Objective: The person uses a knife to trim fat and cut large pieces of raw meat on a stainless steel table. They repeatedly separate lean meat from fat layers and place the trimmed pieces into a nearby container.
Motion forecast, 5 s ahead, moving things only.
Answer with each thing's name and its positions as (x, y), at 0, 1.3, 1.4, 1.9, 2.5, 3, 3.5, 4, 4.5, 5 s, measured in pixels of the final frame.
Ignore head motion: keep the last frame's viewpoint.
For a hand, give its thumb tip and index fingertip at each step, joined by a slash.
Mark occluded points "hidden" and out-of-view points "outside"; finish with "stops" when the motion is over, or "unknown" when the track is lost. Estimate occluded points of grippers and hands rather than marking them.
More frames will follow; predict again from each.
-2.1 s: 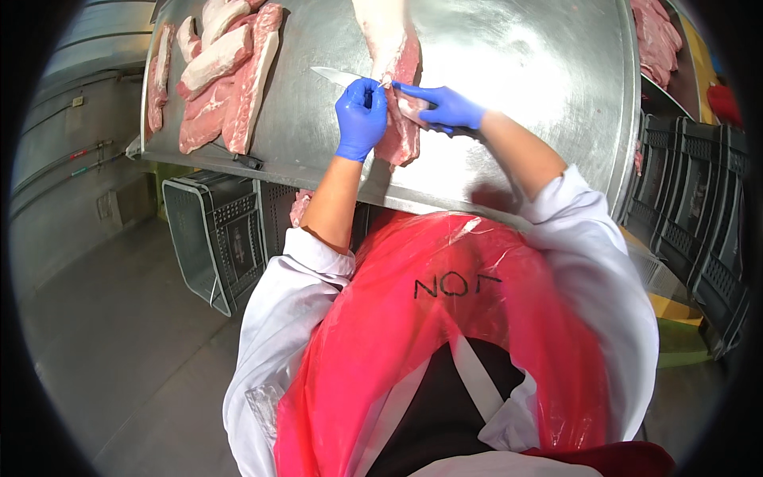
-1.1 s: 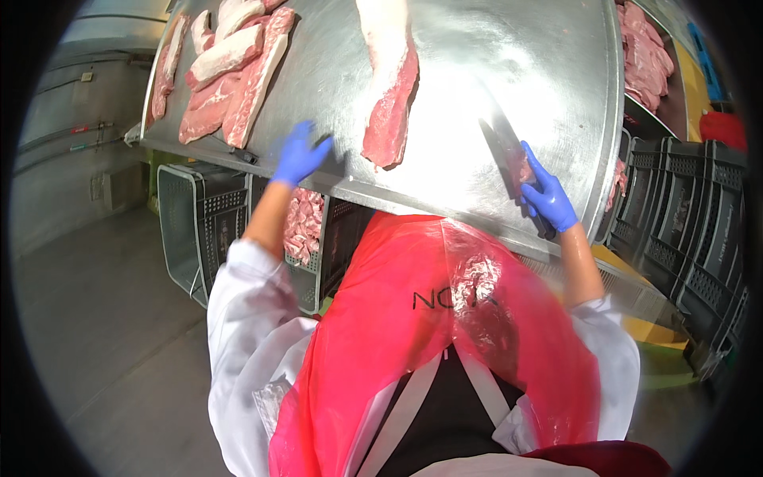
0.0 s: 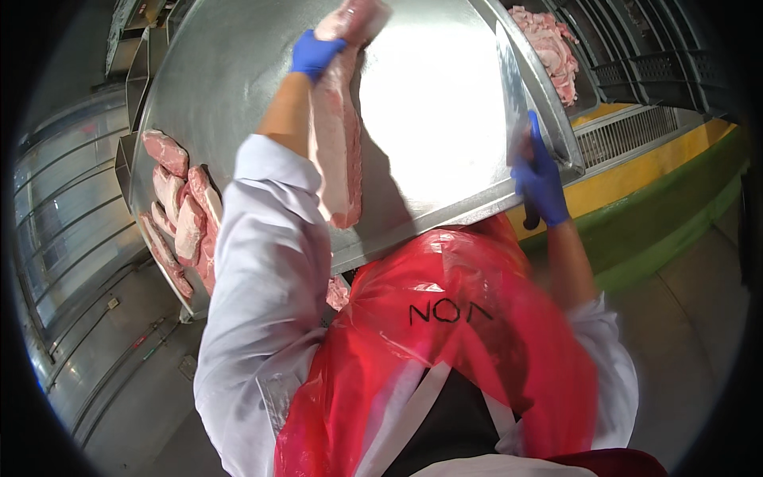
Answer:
black-handled butcher knife: (519, 125) (360, 98) (357, 101) (338, 67) (337, 93) (365, 149) (434, 261) (533, 171) (525, 105) (502, 85)
long pork loin: (337, 107) (321, 101) (310, 105) (321, 108) (327, 115) (338, 150) (347, 143) (308, 108) (308, 120) (333, 153)
thin fat strip: hidden hidden hidden hidden hidden hidden hidden (327, 39) (327, 39) (338, 74)
left hand: (345, 44)/(333, 36) (296, 32)/(273, 18) (278, 32)/(264, 22) (316, 106)/(283, 80) (326, 102)/(290, 78) (342, 146)/(326, 121) (340, 118)/(318, 102) (289, 148)/(297, 138) (295, 124)/(301, 108) (330, 97)/(317, 79)
right hand: (519, 163)/(534, 117) (373, 120)/(367, 80) (377, 117)/(374, 76) (348, 84)/(343, 50) (350, 117)/(345, 81) (372, 164)/(367, 127) (445, 277)/(440, 234) (542, 208)/(548, 158) (535, 136)/(532, 89) (513, 115)/(509, 67)

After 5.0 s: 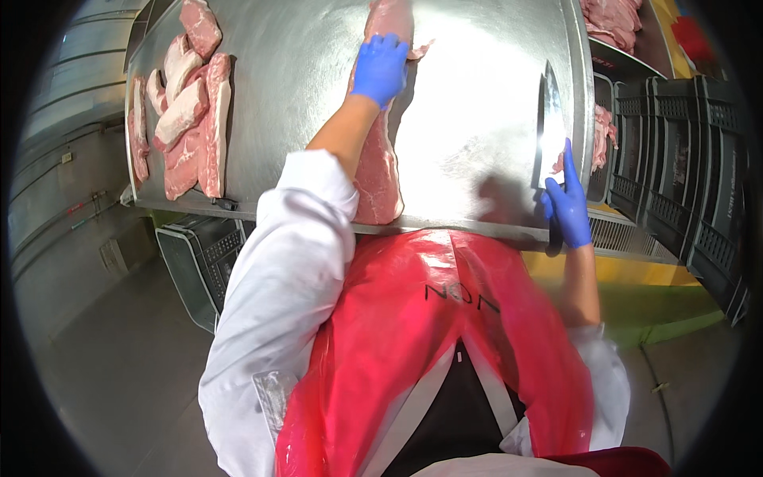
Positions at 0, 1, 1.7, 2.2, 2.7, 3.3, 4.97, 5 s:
black-handled butcher knife: (554, 153) (390, 91) (377, 70) (407, 115) (398, 135) (403, 177) (327, 245) (328, 239)
long pork loin: (379, 119) (350, 125) stops
thin lean meat strip: hidden hidden (357, 66) (338, 87) (310, 106) (203, 160) (217, 256) (216, 258)
left hand: (404, 68)/(403, 45) (328, 41)/(326, 37) (352, 63)/(347, 68) (324, 65)/(325, 69) (281, 84)/(283, 80) (171, 157)/(176, 148) (197, 297)/(186, 285) (199, 303)/(190, 293)
right hand: (549, 180)/(567, 143) (402, 94)/(386, 65) (389, 81)/(381, 50) (423, 122)/(388, 96) (411, 148)/(379, 121) (416, 187)/(385, 156) (345, 246)/(319, 229) (343, 240)/(318, 220)

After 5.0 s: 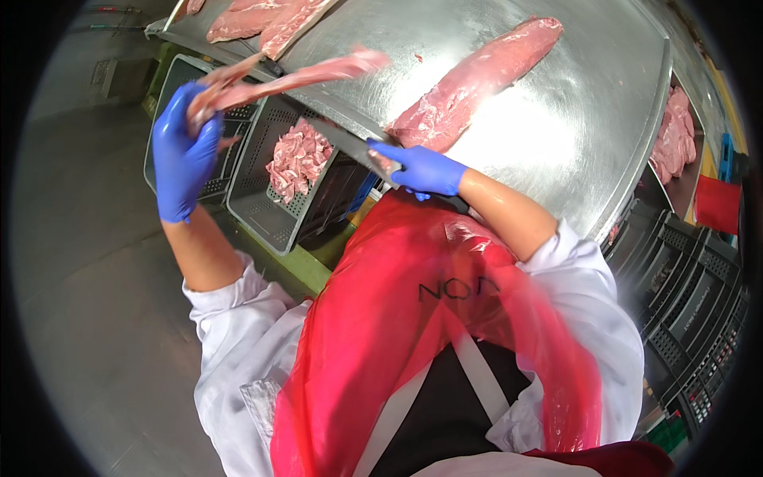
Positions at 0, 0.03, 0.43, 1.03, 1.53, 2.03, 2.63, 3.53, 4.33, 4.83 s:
black-handled butcher knife: (376, 159) (383, 153) (440, 84) (505, 94) (401, 157) (395, 157) (316, 76) (384, 36) (540, 208) (563, 306)
long pork loin: (475, 83) (475, 83) (475, 83) (475, 83) (475, 83) (475, 83) (475, 83) (475, 83) (475, 83) (512, 93)
honing steel: (256, 52) (256, 52) (256, 52) (253, 66) (370, 90) (375, 93) (316, 40) (352, 87) (247, 51) (247, 51)
thin lean meat strip: (284, 81) (270, 88) hidden hidden hidden hidden hidden hidden hidden hidden
left hand: (217, 110)/(217, 88) (206, 124)/(205, 106) (282, 143)/(268, 131) (290, 91)/(293, 95) (350, 134)/(349, 127) (349, 136)/(347, 128) (317, 103)/(325, 108) (309, 129)/(310, 119) (342, 40)/(309, 31) (520, 68)/(512, 60)
right hand: (397, 169)/(375, 140) (401, 162)/(382, 131) (444, 96)/(447, 61) (498, 116)/(517, 85) (408, 164)/(408, 129) (409, 153)/(404, 116) (361, 95)/(339, 58) (395, 80)/(395, 98) (530, 227)/(516, 225) (551, 316)/(542, 308)

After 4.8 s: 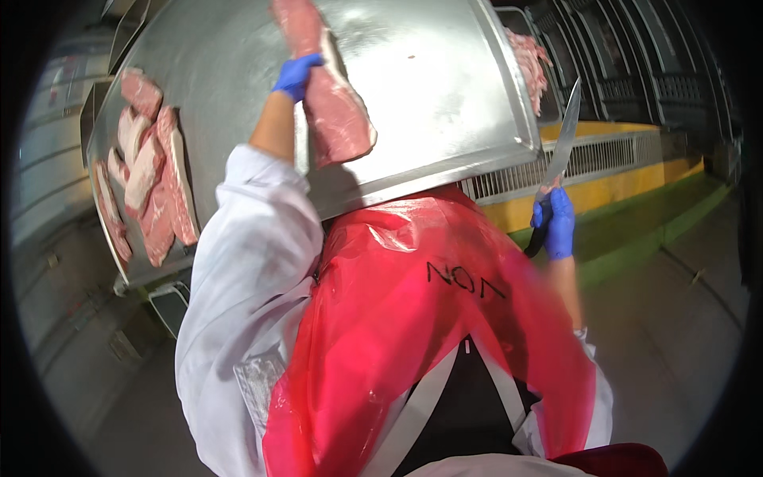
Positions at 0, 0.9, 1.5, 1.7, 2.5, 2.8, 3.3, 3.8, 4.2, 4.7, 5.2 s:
black-handled butcher knife: (557, 169) (585, 183) (565, 126) (539, 106) (472, 72) (442, 85) (419, 88) (400, 87) (392, 105) (352, 119) (341, 174)
long pork loin: (327, 86) (343, 92) (372, 104) (376, 102) (377, 96) (373, 97) (369, 95) (336, 111) (326, 123) (314, 128) (314, 128)
long strip of fat and meat: hidden hidden hidden hidden hidden hidden (404, 46) (380, 55) (379, 60) (353, 69) (344, 115)
left hand: (322, 56)/(315, 56) (368, 57)/(355, 35) (422, 53)/(408, 47) (420, 59)/(411, 47) (414, 45)/(400, 39) (412, 41)/(396, 36) (387, 23)/(388, 27) (405, 25)/(404, 26) (415, 21)/(406, 19) outside outside/(419, 8)
right hand: (555, 189)/(542, 190) (586, 193)/(576, 187) (562, 140)/(551, 138) (535, 123)/(528, 120) (461, 77)/(464, 64) (439, 95)/(442, 63) (419, 96)/(415, 64) (410, 116)/(403, 107) (388, 117)/(386, 88) (360, 136)/(356, 117) (346, 185)/(336, 149)

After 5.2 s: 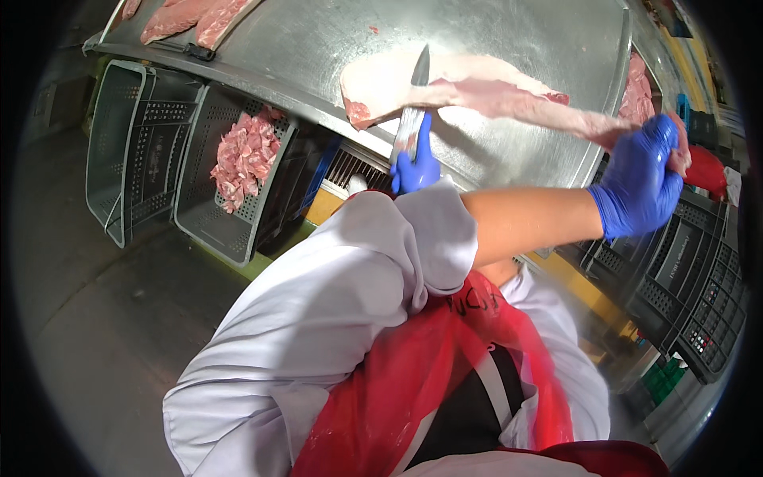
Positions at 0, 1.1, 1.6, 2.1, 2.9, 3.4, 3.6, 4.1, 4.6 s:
black-handled butcher knife: (410, 125) (344, 38) (411, 45) (508, 9) (526, 111) (517, 97) (467, 72) (443, 111) (508, 171)
long pork loin: (447, 74) (447, 74) (470, 64) (530, 29) stops
long strip of fat and meat: (542, 111) hidden hidden (323, 58) (336, 51) outside (371, 51) (373, 50) (428, 34)
right hand: (405, 137)/(427, 105) (326, 66)/(354, 41) (413, 57)/(422, 25) (508, 25)/(516, 2) (538, 131)/(531, 98) (516, 113)/(533, 86) (469, 86)/(479, 56) (450, 134)/(454, 99) (505, 195)/(521, 168)

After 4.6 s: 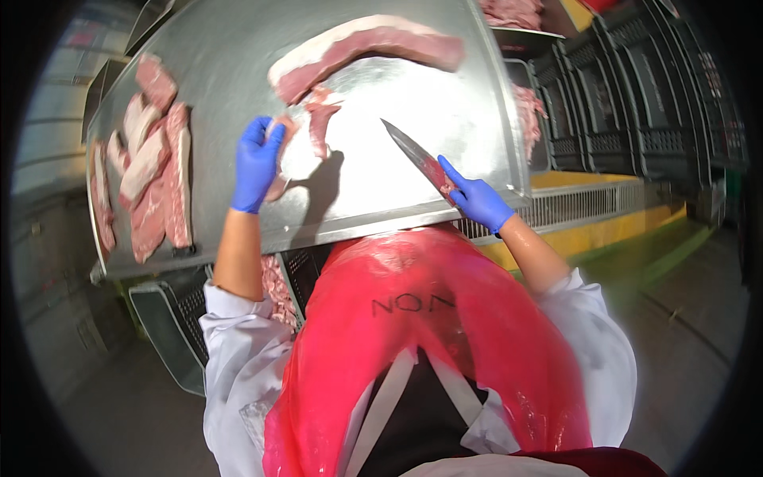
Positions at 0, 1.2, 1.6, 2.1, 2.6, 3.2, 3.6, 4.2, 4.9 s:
black-handled butcher knife: (434, 171) (468, 106) (462, 46) (482, 87) (486, 111) (446, 88) (437, 86) (439, 60) (399, 76)
long pork loin: (364, 39) (364, 39) (363, 40) (359, 89) (364, 84) (387, 96) (377, 88) (385, 92) (360, 95)
lean meat offcut: (320, 122) (227, 267) hidden hidden hidden hidden hidden hidden hidden
left hand: (281, 126)/(284, 125) (232, 269)/(220, 263) (337, 66)/(323, 35) (394, 64)/(374, 41) (430, 74)/(422, 72) (432, 65)/(429, 63) (433, 31)/(428, 30) (424, 53)/(419, 54) (427, 30)/(423, 38)
right hand: (447, 190)/(443, 158) (466, 124)/(475, 100) (454, 48)/(459, 46) (471, 93)/(476, 89) (479, 119)/(483, 110) (446, 107)/(453, 76) (436, 96)/(444, 68) (433, 71)/(446, 48) (397, 86)/(409, 59)

